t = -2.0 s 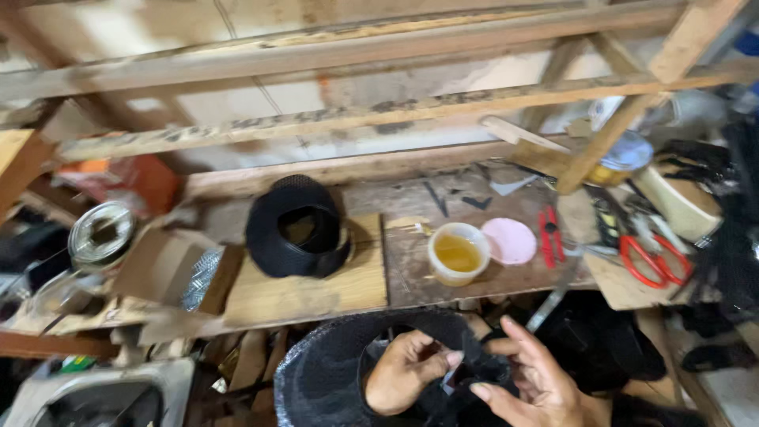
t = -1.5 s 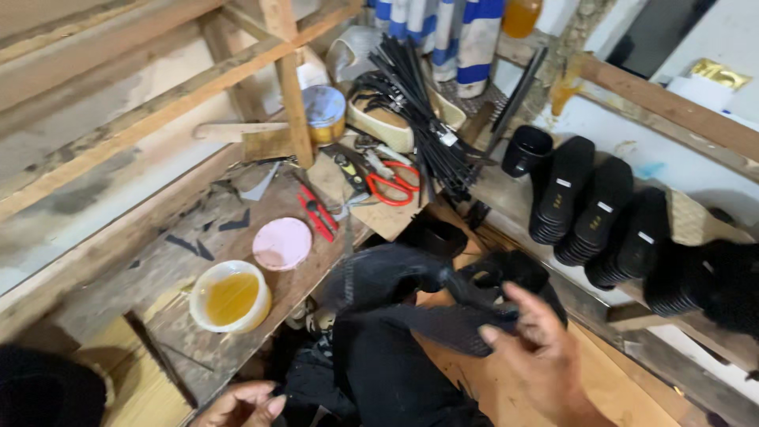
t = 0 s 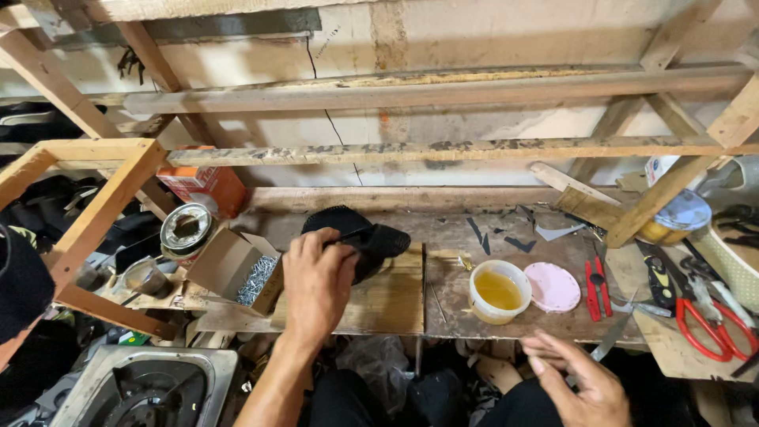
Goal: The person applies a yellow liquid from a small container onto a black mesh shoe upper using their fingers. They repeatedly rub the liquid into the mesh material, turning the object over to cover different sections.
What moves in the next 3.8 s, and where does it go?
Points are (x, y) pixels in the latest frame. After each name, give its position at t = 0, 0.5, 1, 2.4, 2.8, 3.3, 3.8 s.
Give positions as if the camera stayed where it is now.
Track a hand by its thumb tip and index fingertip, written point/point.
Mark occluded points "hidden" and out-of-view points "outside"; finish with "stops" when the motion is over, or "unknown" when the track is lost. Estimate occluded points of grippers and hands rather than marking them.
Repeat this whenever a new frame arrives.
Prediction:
black mesh shoe upper: (370, 246) (370, 329) (362, 357) (417, 354) (418, 362) (434, 368) (414, 363)
left hand: (353, 259)/(347, 251) (324, 326)/(322, 294) (338, 351)/(330, 331) (429, 336)/(434, 320) (424, 333)/(435, 325) (432, 334)/(433, 316) (412, 339)/(416, 323)
right hand: (541, 370)/(543, 335) (505, 338)/(502, 311) (474, 311)/(490, 277) (493, 369)/(465, 358) (493, 367)/(468, 352) (464, 385)/(470, 310) (488, 316)/(504, 292)

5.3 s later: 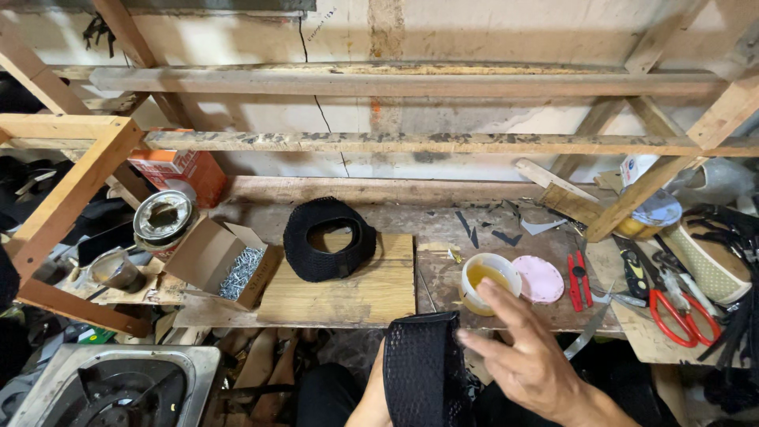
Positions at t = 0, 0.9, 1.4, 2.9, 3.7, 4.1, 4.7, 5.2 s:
black mesh shoe upper: (422, 368) (426, 367) (399, 369) (415, 378) (416, 373) (436, 355) (397, 366) (408, 364)
left hand: (411, 338)/(424, 330) (416, 334)/(418, 330) (408, 336)/(410, 323) (410, 345)/(412, 352) (423, 332)/(427, 332) (427, 305)/(448, 307) (395, 330)/(409, 324) (405, 330)/(421, 322)
right hand: (489, 351)/(465, 334) (470, 317)/(477, 293) (489, 324)/(489, 320) (489, 315)/(500, 295) (477, 343)/(450, 330) (478, 342)/(482, 294) (458, 324)/(463, 301) (481, 309)/(491, 292)

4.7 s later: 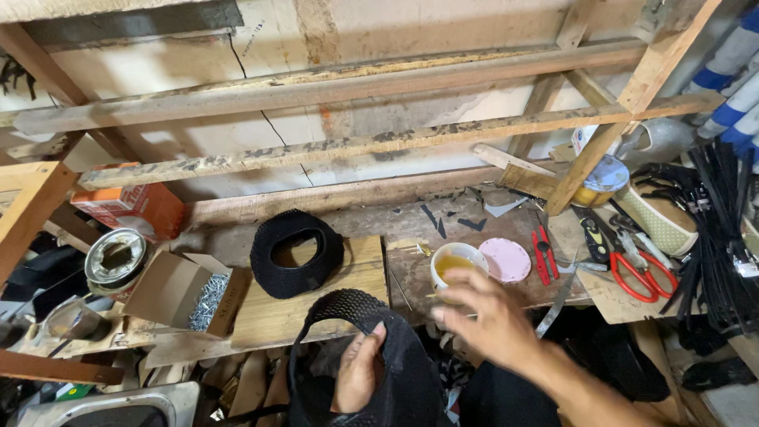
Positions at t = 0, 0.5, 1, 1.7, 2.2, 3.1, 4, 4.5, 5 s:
black mesh shoe upper: (385, 368) (394, 365) (402, 365) (398, 363) (393, 360) (395, 364) (395, 359) (378, 361) (387, 364)
left hand: (379, 332)/(391, 324) (387, 331)/(403, 320) (402, 334)/(419, 321) (386, 326)/(399, 314) (396, 337)/(411, 333) (397, 340)/(412, 335) (395, 329)/(412, 342) (384, 334)/(402, 347) (393, 341)/(411, 352)
right hand: (436, 317)/(438, 293) (459, 297)/(466, 279) (449, 338)/(423, 319) (451, 349)/(434, 327) (446, 302)/(451, 264) (462, 353)/(431, 347) (444, 359)/(430, 313) (458, 290)/(465, 275) (457, 337)/(426, 321)

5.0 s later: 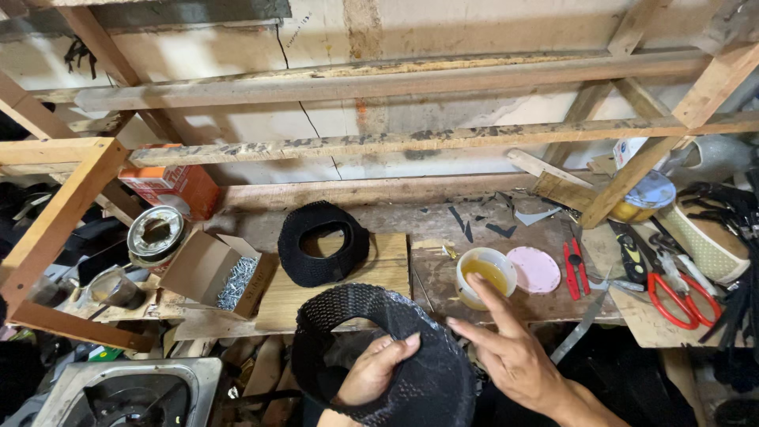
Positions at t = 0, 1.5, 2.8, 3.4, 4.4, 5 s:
black mesh shoe upper: (403, 362) (392, 368) (400, 371) (401, 360) (421, 361) (415, 356)
left hand: (411, 340)/(428, 353) (406, 353)/(417, 344) (412, 352)/(418, 342) (394, 334)/(405, 329) (413, 356)/(432, 337) (403, 333)/(416, 321)
right hand: (477, 343)/(447, 323) (480, 291)/(495, 292) (481, 336)/(460, 314) (483, 299)/(495, 295) (478, 334)/(456, 309) (464, 362)/(469, 303)

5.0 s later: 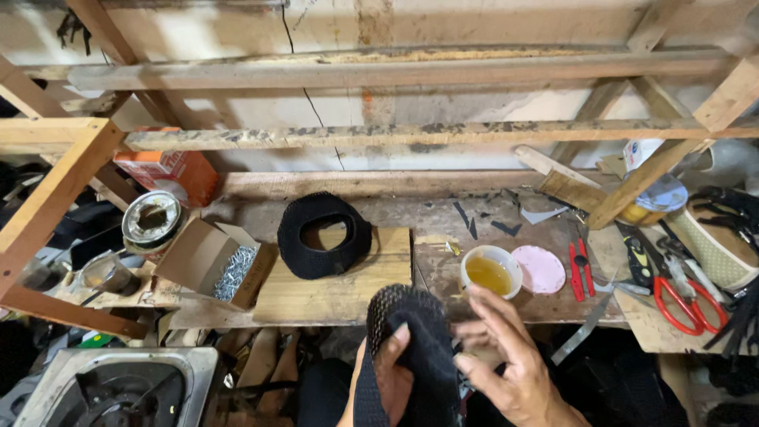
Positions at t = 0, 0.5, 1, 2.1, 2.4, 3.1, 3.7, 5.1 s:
left hand: (403, 330)/(417, 318) (411, 333)/(410, 331) (417, 338)/(430, 317) (409, 327)/(403, 345) (427, 338)/(432, 336) (419, 334)/(425, 323) (430, 339)/(433, 329) (432, 347)/(427, 382)
right hand: (465, 362)/(472, 302) (476, 312)/(488, 277) (471, 352)/(448, 328) (483, 343)/(459, 331) (467, 348)/(459, 310) (479, 350)/(466, 320) (483, 341)/(461, 324) (471, 357)/(451, 336)

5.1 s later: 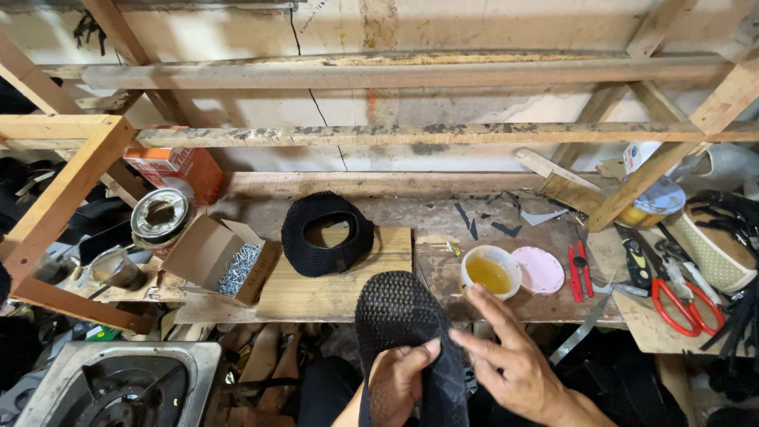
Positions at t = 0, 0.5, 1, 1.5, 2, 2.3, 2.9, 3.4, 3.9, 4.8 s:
black mesh shoe upper: (409, 338) (414, 333) (407, 323) (384, 325) (385, 323) (392, 324) (387, 321) (369, 345) (380, 317) (372, 337)
left hand: (432, 345)/(427, 379) (433, 339)/(443, 357) (422, 318)/(434, 332) (420, 334)/(430, 337) (410, 326)/(411, 343) (426, 331)/(426, 344) (414, 314)/(409, 343) (424, 343)/(438, 338) (414, 330)/(426, 330) (423, 335)/(430, 318)
right hand: (470, 354)/(451, 333) (481, 353)/(460, 339) (470, 365)/(464, 323) (471, 304)/(476, 285) (486, 303)/(502, 308) (466, 370)/(449, 349) (470, 358)/(452, 353) (454, 355)/(452, 310) (490, 301)/(500, 295) (470, 344)/(444, 323)

